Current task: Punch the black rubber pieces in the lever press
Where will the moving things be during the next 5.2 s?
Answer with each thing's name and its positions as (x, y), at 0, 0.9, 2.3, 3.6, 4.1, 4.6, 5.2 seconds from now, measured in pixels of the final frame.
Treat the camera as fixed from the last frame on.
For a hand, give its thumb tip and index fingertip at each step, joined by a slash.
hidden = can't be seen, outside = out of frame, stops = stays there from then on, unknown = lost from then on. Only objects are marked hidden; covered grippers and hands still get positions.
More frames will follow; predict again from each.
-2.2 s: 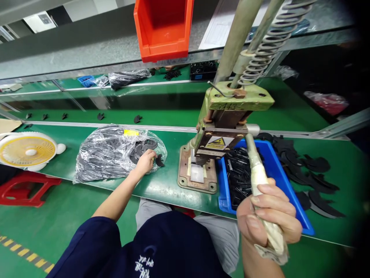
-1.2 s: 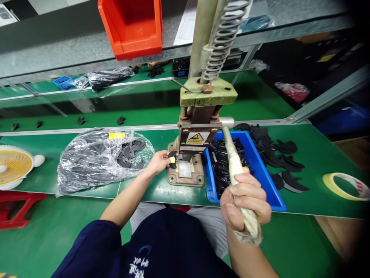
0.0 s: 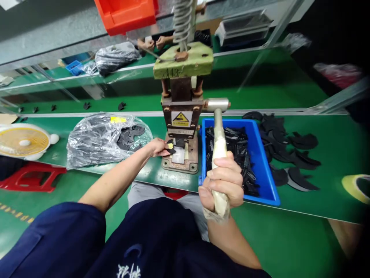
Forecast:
tape-wrapped press lever: (220, 158) (233, 166) (227, 164) (220, 162) (220, 159) (221, 158) (325, 125)
black crescent rubber piece: (170, 148) (167, 147) (167, 147) hidden hidden (172, 149) (156, 147)
black crescent rubber piece: hidden hidden (131, 144) (173, 149) (173, 149) (170, 151) (149, 150)
left hand: (171, 150)/(169, 148) (147, 134)/(147, 133) (131, 146)/(133, 146) (171, 148)/(171, 145) (175, 145)/(175, 141) (172, 147)/(169, 143) (164, 150)/(159, 147)
right hand: (201, 187)/(210, 190) (205, 205)/(223, 190) (199, 182)/(216, 194) (202, 182)/(210, 189) (200, 183)/(210, 190) (200, 183)/(209, 188) (196, 149)/(213, 132)

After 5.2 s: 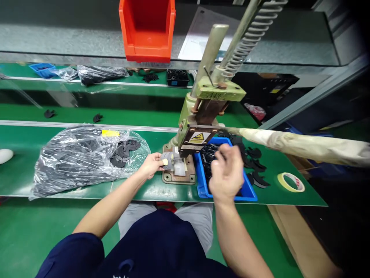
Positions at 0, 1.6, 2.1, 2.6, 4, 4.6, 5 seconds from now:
black crescent rubber piece: (168, 160) (158, 164) (134, 125) (129, 119) (142, 116) stops
black crescent rubber piece: (168, 162) (159, 166) (135, 126) (129, 119) (142, 117) stops
left hand: (172, 162)/(165, 160) (156, 171)/(161, 172) (134, 132)/(134, 129) (133, 124)/(133, 122) (174, 190)/(177, 192) (177, 193)/(180, 191) (179, 191)/(183, 192)
right hand: (213, 160)/(225, 146) (208, 174)/(210, 168) (213, 172)/(214, 174) (216, 172)/(219, 171) (184, 194)/(186, 190) (184, 186)/(183, 184) (185, 190)/(181, 190)

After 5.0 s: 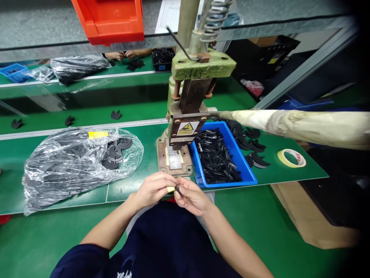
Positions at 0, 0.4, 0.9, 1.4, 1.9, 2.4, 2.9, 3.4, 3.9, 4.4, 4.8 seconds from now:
tape-wrapped press lever: (295, 125) (295, 125) (295, 125) (309, 135) (225, 162) stops
small black plastic strip: (176, 188) (167, 157) (171, 150) (172, 151) (171, 151) hidden hidden hidden hidden hidden hidden
black crescent rubber piece: hidden hidden hidden hidden hidden hidden hidden (124, 152) (129, 154) (146, 156) (148, 156)
left hand: (172, 189)/(177, 189) (163, 159)/(165, 159) (166, 155)/(170, 154) (165, 156)/(172, 154) (166, 157)/(172, 155) (116, 144)/(115, 141) (127, 153)/(127, 147) (120, 152)/(120, 145) (127, 147)/(122, 150) (141, 153)/(139, 154) (144, 156)/(144, 150)
right hand: (179, 187)/(176, 186) (189, 181)/(187, 184) (209, 178)/(205, 181) unknown

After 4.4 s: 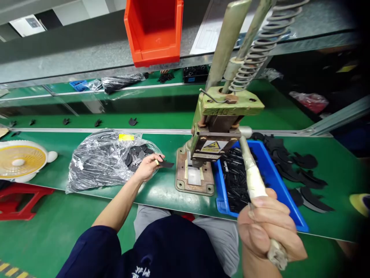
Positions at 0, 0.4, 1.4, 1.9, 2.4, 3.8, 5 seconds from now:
black crescent rubber piece: (165, 164) (168, 164) (187, 168) (186, 169) hidden (184, 165) (184, 165)
left hand: (162, 161)/(160, 161) (164, 164)/(165, 158) (191, 168)/(186, 163) (188, 168)/(185, 164) unknown
right hand: (251, 219)/(253, 229) (253, 221)/(253, 229) (250, 221)/(253, 229) (251, 223)/(254, 230) (250, 221)/(254, 229) (252, 220)/(261, 232) (246, 219)/(256, 232)

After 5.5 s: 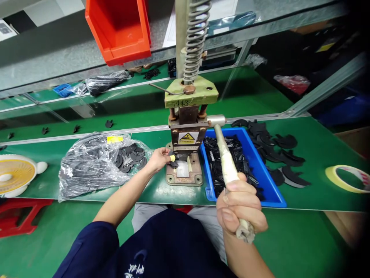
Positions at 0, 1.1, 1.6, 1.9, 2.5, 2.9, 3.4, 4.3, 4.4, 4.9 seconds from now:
tape-wrapped press lever: (230, 171) hidden hidden (229, 169) (304, 142) (288, 140) stops
black crescent rubber piece: hidden hidden hidden hidden (168, 163) (162, 174) (166, 187) (171, 182) (170, 183) (167, 193)
black crescent rubber piece: (173, 162) (177, 163) (173, 165) (170, 166) (164, 168) (153, 180) (156, 192) (165, 187) (165, 189) (159, 201)

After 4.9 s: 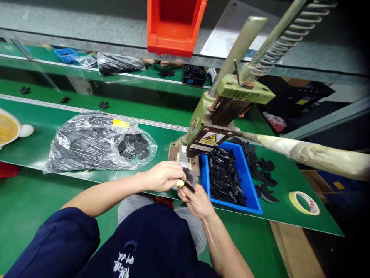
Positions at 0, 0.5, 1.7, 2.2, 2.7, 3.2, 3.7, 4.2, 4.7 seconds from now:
black crescent rubber piece: (188, 180) (189, 180) (167, 141) (132, 108) (130, 109) (136, 109) stops
black crescent rubber piece: (188, 183) (190, 183) (167, 142) (132, 108) (130, 109) (135, 109) stops
left hand: (186, 182)/(183, 186) (181, 180)/(180, 178) (163, 147)/(162, 145) (142, 107)/(140, 107) (138, 116)/(138, 113) (182, 185)/(192, 183) (176, 184)/(182, 185) (177, 184)/(181, 184) (177, 187)/(182, 187)
right hand: (183, 186)/(183, 191) (184, 189)/(176, 185) (208, 174)/(208, 171) (212, 179)/(214, 181) unknown

